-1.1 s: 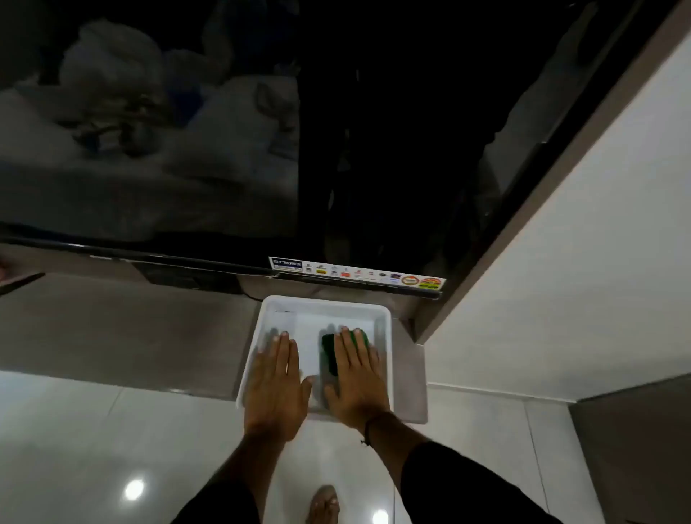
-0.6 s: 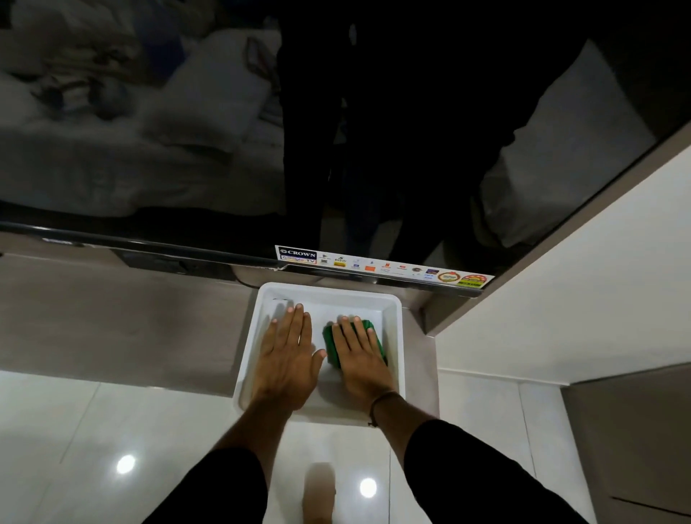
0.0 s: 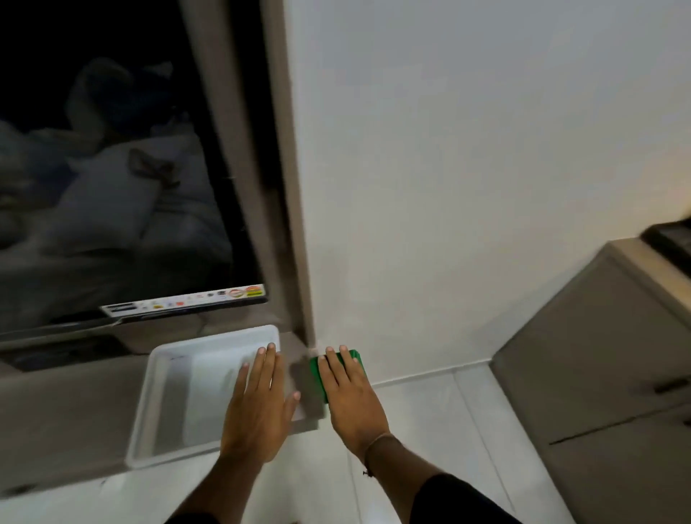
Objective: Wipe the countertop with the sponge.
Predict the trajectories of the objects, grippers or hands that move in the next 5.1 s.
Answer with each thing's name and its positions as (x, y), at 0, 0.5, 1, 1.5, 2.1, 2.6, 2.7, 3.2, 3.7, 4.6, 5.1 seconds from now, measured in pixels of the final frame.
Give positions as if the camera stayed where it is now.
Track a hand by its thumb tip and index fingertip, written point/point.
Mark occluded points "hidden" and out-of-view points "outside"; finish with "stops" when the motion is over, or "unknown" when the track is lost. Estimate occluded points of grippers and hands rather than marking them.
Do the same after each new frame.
green sponge: (338, 375) outside outside outside outside outside outside outside outside outside outside
left hand: (306, 387)/(283, 363) (653, 424)/(611, 370) outside outside outside stops
right hand: (348, 394)/(334, 351) outside outside outside outside outside outside outside outside outside outside

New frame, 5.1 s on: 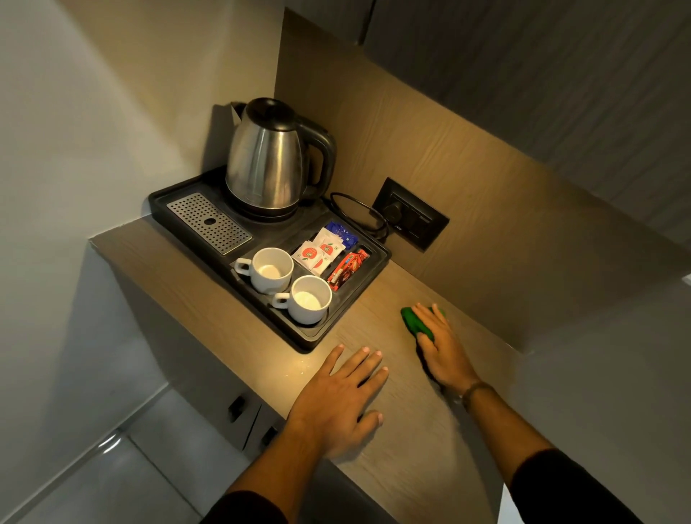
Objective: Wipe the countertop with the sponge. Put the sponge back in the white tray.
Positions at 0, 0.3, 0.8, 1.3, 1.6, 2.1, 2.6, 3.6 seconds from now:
green sponge: (423, 323) (408, 353) (441, 397) (441, 417) (428, 427) (397, 449) outside hidden
left hand: (384, 409)/(387, 364) (384, 409)/(387, 364) (383, 410)/(386, 364) (380, 412)/(383, 365) (379, 413)/(382, 369) (285, 488)/(284, 410) outside unknown
right hand: (421, 332)/(416, 306) (416, 374)/(405, 342) (436, 418)/(433, 378) (432, 425)/(439, 386) (403, 451)/(419, 397) (363, 474)/(378, 420) outside unknown

